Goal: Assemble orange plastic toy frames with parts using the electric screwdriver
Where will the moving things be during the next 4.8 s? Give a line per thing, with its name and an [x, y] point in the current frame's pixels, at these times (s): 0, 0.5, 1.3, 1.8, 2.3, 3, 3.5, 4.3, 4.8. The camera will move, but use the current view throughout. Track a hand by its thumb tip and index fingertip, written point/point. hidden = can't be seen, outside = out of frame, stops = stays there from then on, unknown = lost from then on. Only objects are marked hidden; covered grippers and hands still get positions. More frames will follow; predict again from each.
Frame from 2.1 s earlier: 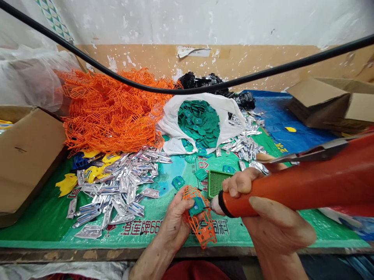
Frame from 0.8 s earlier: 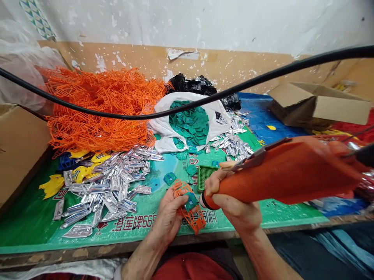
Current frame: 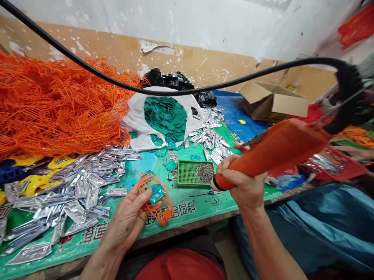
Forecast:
orange electric screwdriver: [272, 154] [247, 159] [234, 134] [235, 140] [229, 142] [230, 142] [228, 142] [223, 149] [219, 156]
orange toy frame with teal piece: [156, 199] [165, 213] [171, 216] [173, 219] [178, 220] [180, 221] [177, 219] [170, 208] [169, 206]
left hand: [155, 189]/[152, 177] [167, 198]/[157, 182] [179, 202]/[184, 198] [168, 190]/[173, 192] [169, 190]/[179, 189] [170, 191]/[178, 191] [169, 188]/[177, 191] [165, 192]/[167, 187] [165, 190]/[166, 186]
right hand: [222, 169]/[229, 161] [213, 171]/[218, 172] [190, 163]/[195, 148] [191, 163]/[199, 135] [183, 166]/[195, 135] [184, 165]/[197, 136] [184, 165]/[196, 135] [187, 168]/[197, 134] [184, 177]/[194, 143]

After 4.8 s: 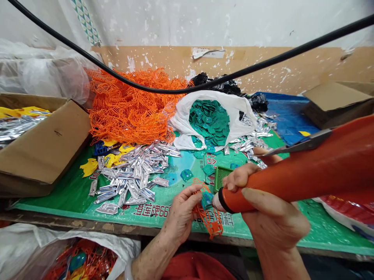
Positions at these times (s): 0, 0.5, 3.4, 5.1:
orange electric screwdriver: [301, 175] [297, 173] [299, 116] [330, 96]
orange toy frame with teal piece: [208, 208] [207, 207] [178, 203] [193, 196]
left hand: [207, 192]/[205, 188] [206, 192]/[204, 187] [179, 189]/[169, 180] [188, 201]/[185, 188]
right hand: [243, 187]/[259, 153] [237, 187]/[250, 156] [267, 149]/[289, 142] [201, 205]/[201, 193]

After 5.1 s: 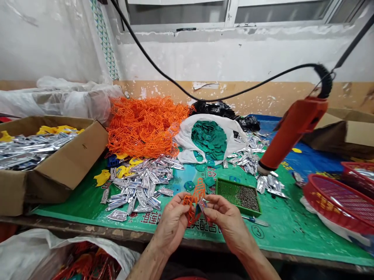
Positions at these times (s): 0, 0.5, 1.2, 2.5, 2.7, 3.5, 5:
orange toy frame with teal piece: [196, 202] [192, 204] [203, 200] [205, 205] [205, 204] [218, 208] [208, 211]
silver plastic toy panel: [203, 203] [205, 206] [201, 212] hidden hidden [203, 221] [208, 223]
left hand: [192, 206]/[189, 195] [190, 202]/[186, 192] [198, 209]/[204, 207] [200, 224]/[220, 225] [200, 224]/[219, 223] [198, 219]/[208, 218] [207, 227]/[211, 237]
right hand: [204, 208]/[204, 200] [203, 205]/[205, 191] [205, 214]/[203, 210] [211, 228]/[212, 220] [211, 228]/[213, 220] [219, 229]/[220, 223] [207, 223]/[207, 229]

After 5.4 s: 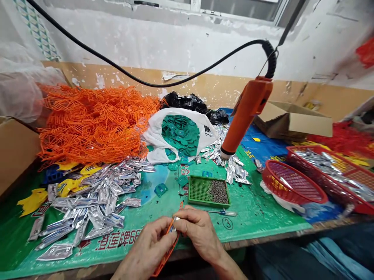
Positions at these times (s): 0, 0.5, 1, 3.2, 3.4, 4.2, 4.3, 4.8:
orange toy frame with teal piece: [171, 237] [161, 217] [179, 195] [144, 211] [144, 209] [148, 207] [144, 203] [145, 203]
green screw tray: [209, 191] [209, 192] [204, 194] hidden hidden [192, 193] [176, 189] [183, 186]
silver plastic toy panel: [174, 225] [161, 201] [177, 184] [138, 205] [137, 203] [140, 202] [135, 198] [135, 198]
left hand: [181, 228]/[185, 234] [167, 205]/[168, 202] [184, 185]/[184, 186] [143, 204]/[143, 199] [142, 202]/[141, 198] [143, 199]/[140, 195] [143, 199]/[140, 196] [144, 199]/[142, 193]
right hand: [171, 222]/[168, 232] [229, 182]/[226, 181] [214, 182]/[216, 181] unknown

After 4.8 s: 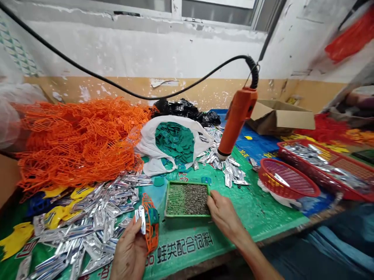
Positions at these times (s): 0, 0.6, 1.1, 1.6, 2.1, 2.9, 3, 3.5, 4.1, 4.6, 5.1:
orange electric screwdriver: [236, 123] [236, 123] [236, 123] [236, 123] [236, 123] [216, 163] [217, 163] [216, 163] [216, 164] [211, 179] [201, 180]
orange toy frame with teal piece: [150, 222] [154, 223] [155, 223] [160, 226] [169, 238] [172, 241] [172, 241] [172, 241] [173, 240] [173, 243] [174, 243]
green screw tray: [188, 200] [202, 207] [201, 205] [204, 206] stops
silver plastic toy panel: [140, 219] [144, 219] [145, 219] [153, 221] [170, 224] [173, 228] stops
left hand: [149, 218]/[147, 212] [148, 219]/[147, 212] [150, 218]/[147, 214] [158, 220]/[157, 213] [173, 226]/[177, 235] [180, 230]/[181, 229] [179, 231]/[179, 229] [179, 232]/[179, 229] [181, 232]/[180, 230] [182, 236]/[183, 229] [182, 235]/[182, 230]
right hand: [215, 200]/[215, 209] [227, 204]/[227, 213] [222, 201]/[221, 209] [221, 198]/[222, 208] [230, 146]/[240, 125] [198, 174]/[203, 169] [199, 174]/[203, 170] [197, 175]/[203, 173] [198, 174]/[203, 171] [197, 190]/[204, 165] [184, 196]/[192, 165]

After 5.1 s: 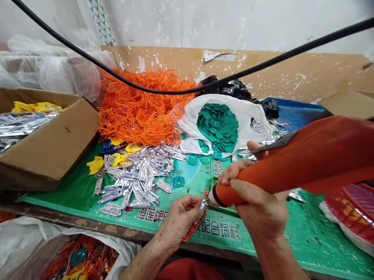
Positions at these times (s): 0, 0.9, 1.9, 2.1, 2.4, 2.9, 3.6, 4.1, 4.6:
orange electric screwdriver: [289, 165] [291, 174] [288, 158] [286, 158] [283, 158] [282, 159] [300, 185] [280, 184] [283, 185]
orange toy frame with teal piece: [198, 215] [199, 219] [196, 213] [196, 213] [196, 214] [198, 215] [198, 209] stops
left hand: [208, 213]/[207, 208] [210, 215]/[210, 211] [204, 207]/[197, 196] [204, 207]/[196, 195] [205, 207]/[200, 196] [207, 223]/[207, 201] [206, 212]/[205, 200] [205, 212]/[206, 200] [203, 206]/[205, 200]
right hand: [231, 178]/[246, 147] [220, 188]/[228, 187] [243, 166]/[248, 167] [242, 166]/[247, 167] [240, 166]/[246, 167] [240, 165]/[246, 165] [243, 192]/[268, 154] [230, 193]/[255, 156] [227, 193]/[247, 162]

